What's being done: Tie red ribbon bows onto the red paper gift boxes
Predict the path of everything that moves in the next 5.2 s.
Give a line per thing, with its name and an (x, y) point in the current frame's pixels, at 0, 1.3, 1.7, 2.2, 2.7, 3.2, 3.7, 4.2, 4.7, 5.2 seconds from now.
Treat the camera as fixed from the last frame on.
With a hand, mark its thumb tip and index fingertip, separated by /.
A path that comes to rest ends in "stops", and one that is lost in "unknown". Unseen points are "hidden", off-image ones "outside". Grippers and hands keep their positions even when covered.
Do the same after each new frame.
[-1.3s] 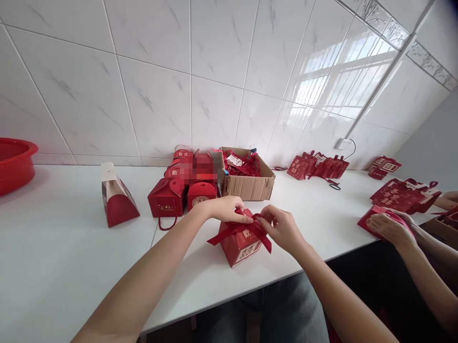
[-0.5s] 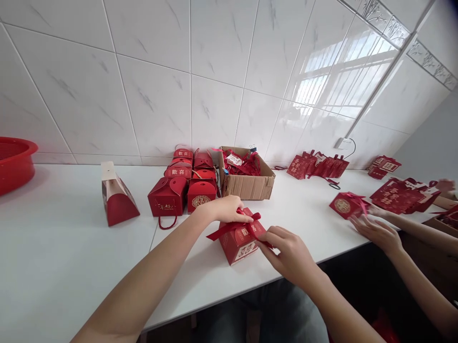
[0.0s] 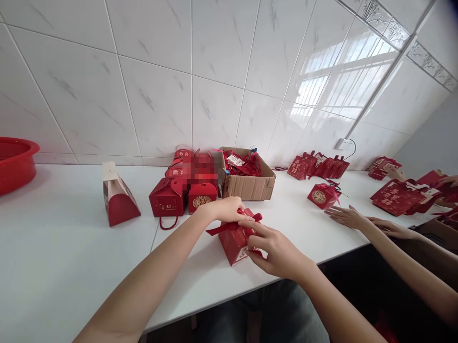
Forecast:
left hand: (254, 222)/(235, 218) (256, 223)/(236, 217) (257, 221)/(238, 217) (256, 225)/(238, 218) (256, 223)/(241, 217) (256, 225)/(239, 217) (254, 215)/(242, 217) (250, 214)/(242, 216) (242, 214)/(248, 217) (241, 208)/(241, 213)
right hand: (250, 249)/(247, 254) (262, 242)/(260, 244) (258, 215)/(256, 216) (263, 213)/(264, 221) (264, 213)/(263, 213) (258, 211)/(262, 221) (258, 212)/(263, 212) (258, 213)/(256, 208) (258, 216)/(257, 212) (247, 217)/(247, 218)

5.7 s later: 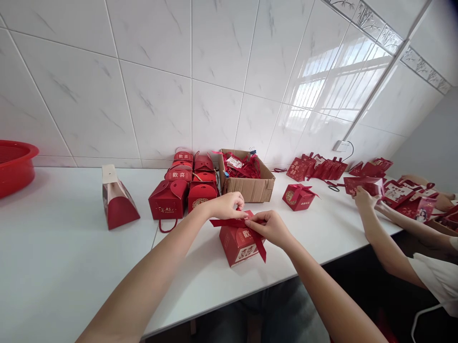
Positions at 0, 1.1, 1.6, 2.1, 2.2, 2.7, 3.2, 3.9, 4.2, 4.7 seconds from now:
red satin ribbon bow: (243, 224) (253, 226) (253, 227) (251, 222) (250, 222) (250, 221) (253, 223) (251, 221) stops
left hand: (248, 217)/(238, 214) (253, 228)/(248, 227) (253, 229)/(247, 225) (254, 206)/(248, 213) (251, 201)/(245, 214) (254, 206)/(244, 217) (251, 219)/(240, 218) (251, 218)/(239, 217) (246, 221)/(241, 214) (250, 217)/(244, 215)
right hand: (245, 222)/(246, 230) (258, 214)/(262, 211) (261, 217)/(268, 213) (265, 210)/(264, 214) (265, 209)/(264, 214) (264, 210)/(264, 214) (262, 213)/(262, 214) (255, 216)/(254, 218) (249, 218)/(248, 220) (249, 216)/(247, 222)

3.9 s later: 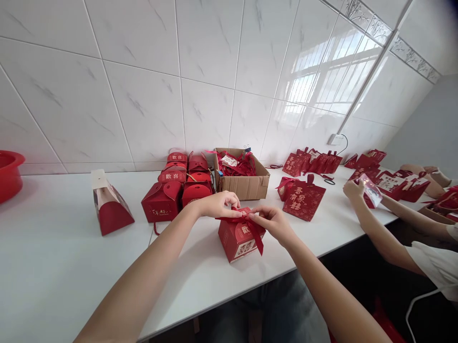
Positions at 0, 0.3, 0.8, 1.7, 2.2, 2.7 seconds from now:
left hand: (245, 216)/(233, 216) (241, 219)/(236, 213) (244, 216)/(238, 214) (243, 209)/(248, 203) (247, 205)/(243, 206) (246, 212)/(244, 208)
right hand: (249, 214)/(249, 216) (243, 217)/(242, 218) (243, 214)/(242, 220) stops

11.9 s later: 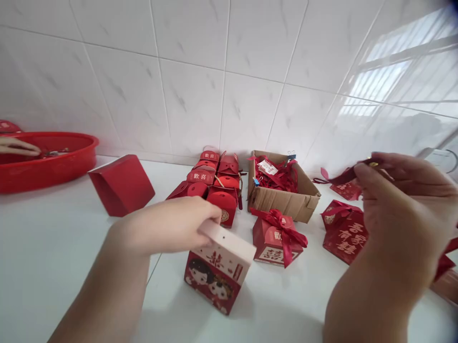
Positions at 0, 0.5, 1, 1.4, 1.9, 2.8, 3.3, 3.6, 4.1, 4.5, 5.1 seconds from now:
red and white gift box with cartoon couple: hidden (217, 246) (215, 250) (213, 246) (215, 248) (211, 251) (209, 254) stops
small red ribbon tie: (352, 173) (263, 232) (245, 232) (240, 229) (238, 228) (223, 231) (222, 231) (221, 228) (224, 226) (225, 226) (229, 219)
right hand: (354, 168)/(374, 156) (259, 242)/(250, 251) (246, 247)/(239, 249) (238, 232)/(232, 234) (235, 234)/(226, 238) (232, 227)/(222, 236) (234, 228)/(223, 241) (230, 226)/(221, 235) (227, 226)/(219, 234) (227, 225)/(222, 232) (224, 220)/(222, 220)

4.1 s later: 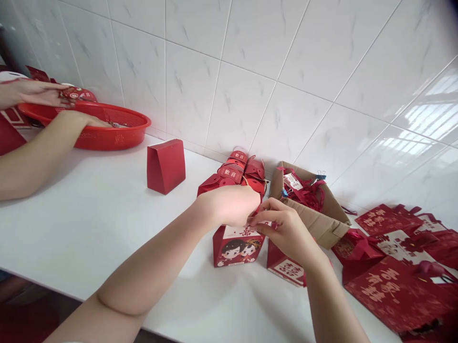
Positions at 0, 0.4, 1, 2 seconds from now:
red and white gift box with cartoon couple: (238, 245) (238, 245) (238, 245) (254, 238)
small red ribbon tie: (255, 223) (257, 223) (260, 218) (272, 204)
left hand: (242, 221)/(239, 227) (242, 222)/(240, 225) (241, 219)/(241, 219) (263, 210)/(261, 200)
right hand: (257, 224)/(249, 229) (259, 223)/(253, 228) (255, 218)/(253, 217) (271, 206)/(278, 211)

